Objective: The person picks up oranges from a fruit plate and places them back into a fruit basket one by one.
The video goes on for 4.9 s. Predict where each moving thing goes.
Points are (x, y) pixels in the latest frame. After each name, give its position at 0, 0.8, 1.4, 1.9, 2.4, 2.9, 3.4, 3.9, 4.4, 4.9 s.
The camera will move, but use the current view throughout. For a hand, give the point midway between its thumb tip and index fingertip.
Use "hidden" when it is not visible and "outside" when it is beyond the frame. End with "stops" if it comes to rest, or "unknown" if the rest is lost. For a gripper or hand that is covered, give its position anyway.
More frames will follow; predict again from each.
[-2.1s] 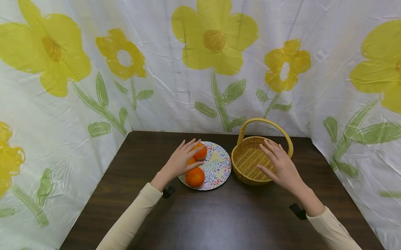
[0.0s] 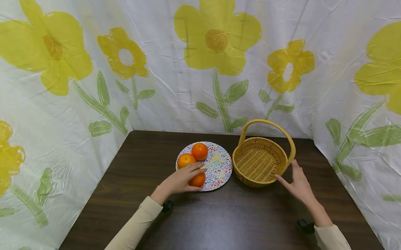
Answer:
deep orange tangerine: (197, 178) (197, 178) (202, 177) (205, 175) (208, 172) (214, 169) (219, 164) (224, 161) (230, 158) (233, 156)
left hand: (201, 180) (201, 181) (205, 179) (208, 177) (211, 174) (217, 171) (222, 166) (228, 162) (234, 160) (237, 157)

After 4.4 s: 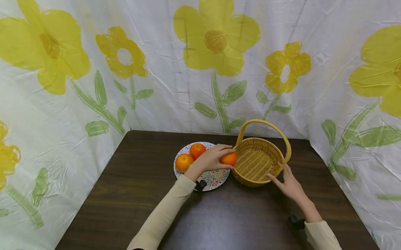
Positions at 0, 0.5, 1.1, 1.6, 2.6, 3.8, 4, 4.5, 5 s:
deep orange tangerine: (228, 158) (231, 156) (236, 155) (240, 155) (243, 154) (246, 155) (250, 156) (260, 162) (260, 162)
left hand: (232, 160) (235, 157) (240, 156) (243, 155) (246, 153) (248, 152) (248, 152) (242, 151) (234, 152)

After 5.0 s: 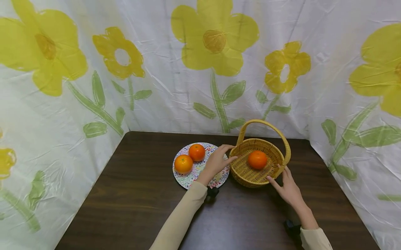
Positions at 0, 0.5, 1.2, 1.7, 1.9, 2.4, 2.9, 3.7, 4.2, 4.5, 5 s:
left hand: (233, 152) (225, 155) (209, 156) (200, 156) (198, 156) (191, 157) (187, 160) (184, 161) (184, 162) (185, 163) (189, 163)

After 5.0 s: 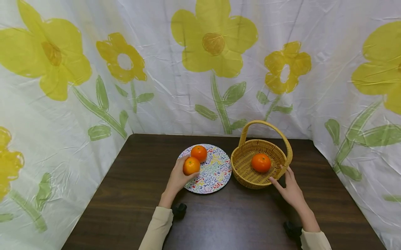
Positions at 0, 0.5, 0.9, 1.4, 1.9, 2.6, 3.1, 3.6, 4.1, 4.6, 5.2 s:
yellowish orange tangerine: (191, 166) (197, 165) (202, 165) (210, 163) (218, 161) (231, 157) (235, 157) (239, 157) (241, 158) (242, 158) (243, 160)
left hand: (191, 164) (197, 164) (203, 163) (211, 163) (219, 160) (232, 157) (237, 156) (241, 156) (243, 156) (243, 157) (244, 159)

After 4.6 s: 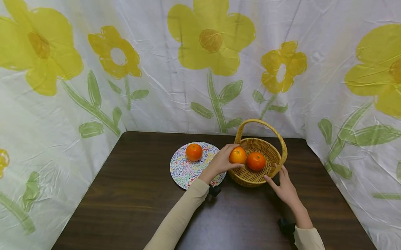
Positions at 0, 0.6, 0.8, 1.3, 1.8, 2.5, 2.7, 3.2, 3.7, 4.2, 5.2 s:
left hand: (238, 155) (240, 158) (240, 158) (241, 159) (241, 160) (241, 159) (241, 159) (238, 159) (234, 159) (228, 159) (212, 158)

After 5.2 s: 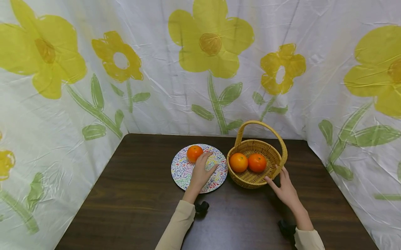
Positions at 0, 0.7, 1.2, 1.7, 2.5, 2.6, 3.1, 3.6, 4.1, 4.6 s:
small deep orange tangerine: (195, 154) (195, 154) (195, 154) (196, 154) (195, 153) (195, 153) (197, 154) (200, 155) (208, 156) (216, 155)
left hand: (213, 159) (200, 157) (194, 155) (193, 152) (194, 151) (194, 151) (195, 153) (198, 153) (206, 155) (215, 154)

